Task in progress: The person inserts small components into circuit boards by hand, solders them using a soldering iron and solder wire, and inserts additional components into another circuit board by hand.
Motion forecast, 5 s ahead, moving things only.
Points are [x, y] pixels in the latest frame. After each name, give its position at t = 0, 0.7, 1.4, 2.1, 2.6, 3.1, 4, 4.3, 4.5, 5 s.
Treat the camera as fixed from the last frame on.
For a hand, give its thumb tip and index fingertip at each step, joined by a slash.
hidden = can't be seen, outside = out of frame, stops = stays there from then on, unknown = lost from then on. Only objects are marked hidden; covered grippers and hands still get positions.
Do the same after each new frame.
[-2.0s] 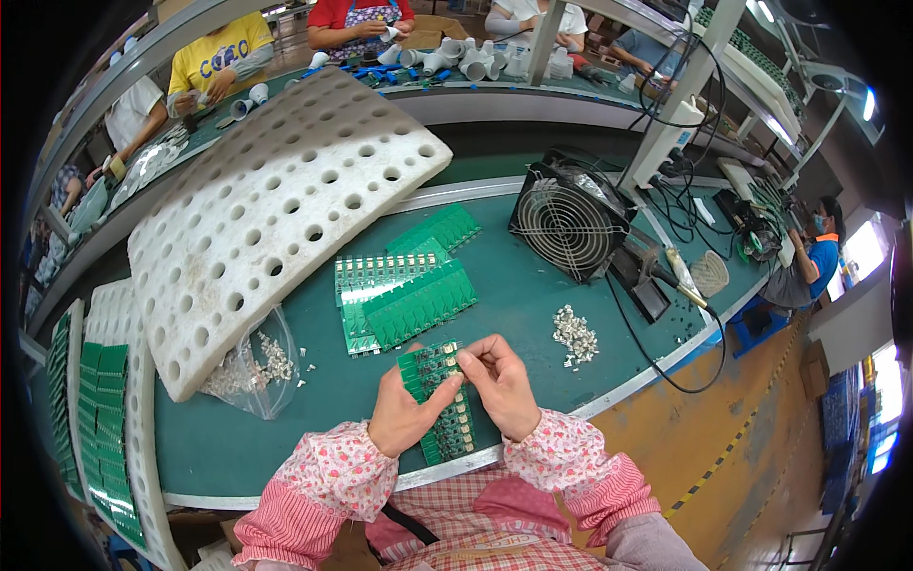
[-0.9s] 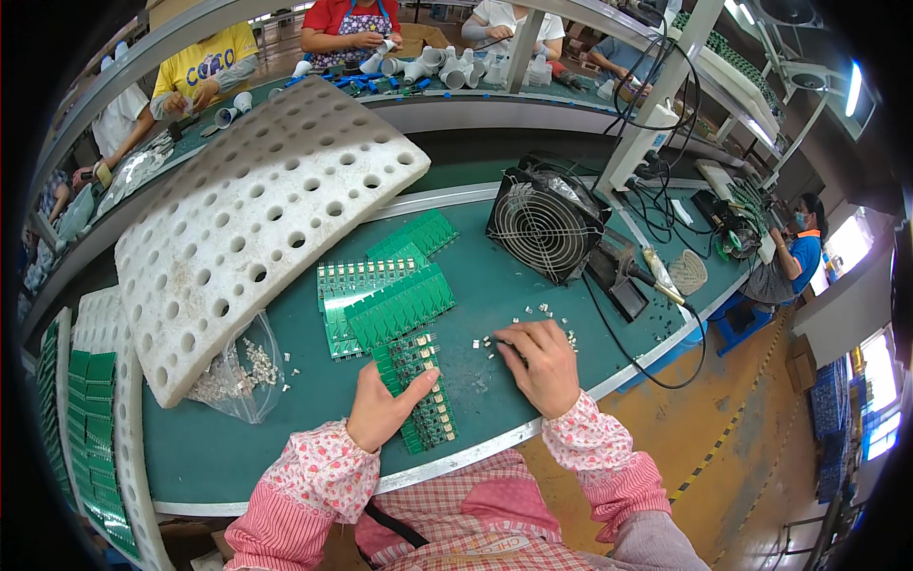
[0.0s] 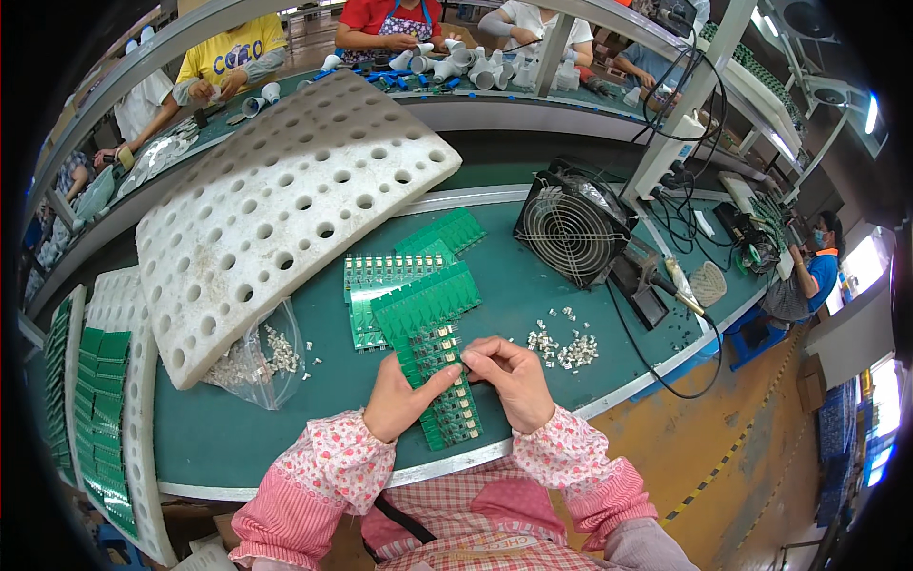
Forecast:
green circuit board panel with connectors: [439, 387] [436, 394] [437, 382] [442, 385] [447, 393] [431, 379] [416, 377] [418, 380] [420, 382] [430, 385]
left hand: [456, 373]/[451, 353] [457, 381]/[455, 364] [452, 372]/[444, 354] [459, 378]/[452, 359] [470, 387]/[466, 365] [444, 368]/[438, 348] [428, 363]/[420, 347] unknown
right hand: [469, 359]/[467, 357] [458, 362]/[463, 358] [517, 347]/[526, 339] [503, 355]/[506, 345] [497, 359]/[501, 349] [506, 359]/[505, 351] [479, 400]/[480, 393] [472, 401]/[470, 393] [476, 397]/[479, 387] [480, 372]/[478, 371]

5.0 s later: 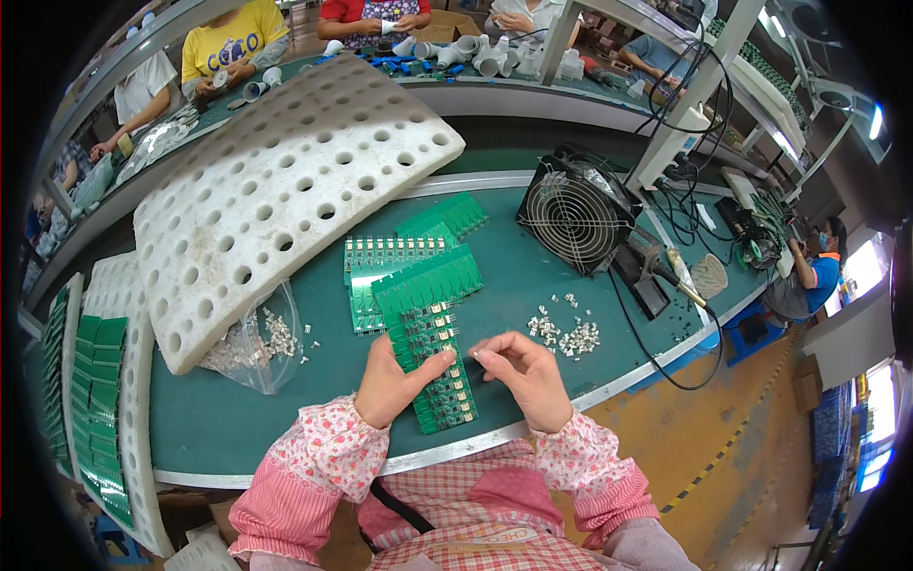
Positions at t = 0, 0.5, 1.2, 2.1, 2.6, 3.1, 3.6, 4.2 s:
green circuit board panel with connectors: [432, 368] [436, 371] [446, 365] [446, 348] [446, 349] [437, 349] [441, 360] [441, 356]
left hand: [451, 355]/[443, 336] [454, 361]/[447, 341] [469, 376]/[461, 338] [462, 350]/[457, 323] [462, 353]/[456, 324] [452, 354]/[445, 328] [459, 366]/[453, 340] [462, 367]/[453, 333]
right hand: [483, 356]/[481, 355] [468, 347]/[464, 352] [482, 344]/[480, 341] [543, 340]/[551, 337] [542, 352]/[549, 349] [490, 361]/[491, 354] [472, 350]/[472, 351] [503, 336]/[510, 322]

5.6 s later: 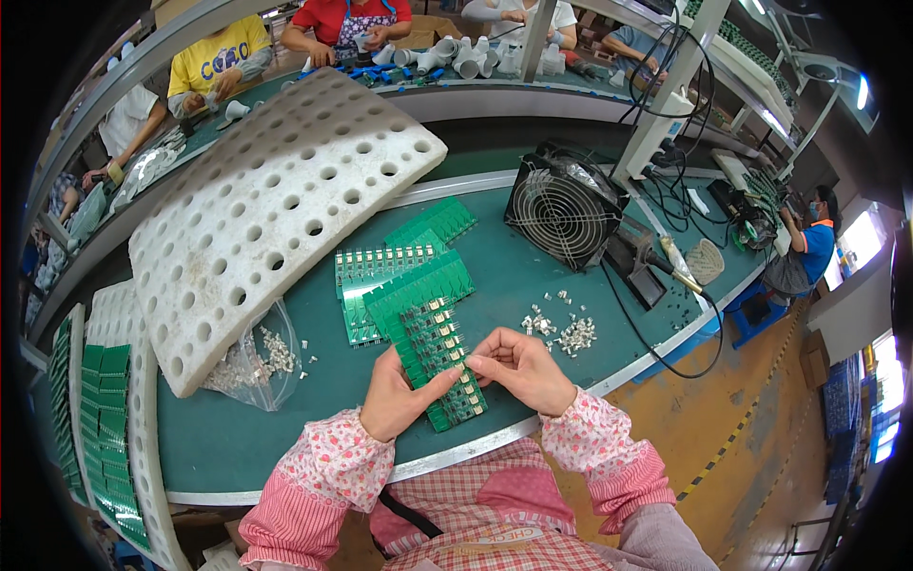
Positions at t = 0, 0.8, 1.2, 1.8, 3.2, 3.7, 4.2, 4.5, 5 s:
green circuit board panel with connectors: [437, 364] [431, 358] stops
small silver connector: hidden hidden hidden hidden hidden [504, 355] [479, 365] [473, 363] [470, 371]
right hand: [470, 363]/[472, 361] [555, 317]/[556, 306] [554, 299]/[553, 293] [501, 366]/[505, 359] [533, 316]/[540, 303] [517, 347]/[523, 343] [486, 364]/[484, 361] [478, 364]/[476, 364] [474, 371]/[480, 367]

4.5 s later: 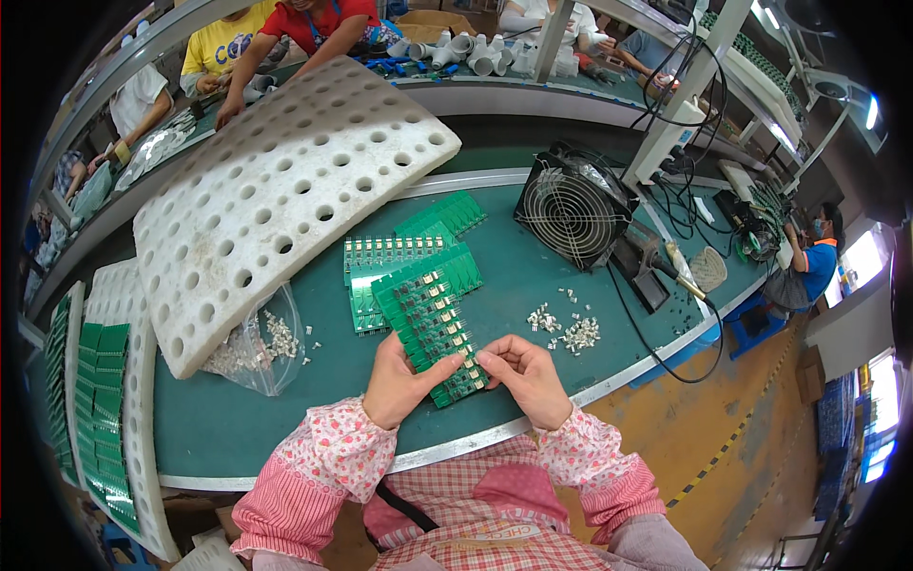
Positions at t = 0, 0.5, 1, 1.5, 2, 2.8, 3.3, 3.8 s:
small silver connector: hidden hidden hidden hidden [557, 285] [484, 358] [491, 364] [480, 357]
left hand: [460, 358]/[448, 327] [462, 366]/[451, 333] [468, 370]/[459, 343] [470, 376]/[465, 352] unknown
right hand: [482, 357]/[479, 358] [477, 365]/[483, 361] [479, 365]/[485, 360] [487, 373]/[486, 369] [565, 294]/[568, 286] [499, 365]/[498, 354] [500, 369]/[502, 360] [489, 360]/[487, 358]

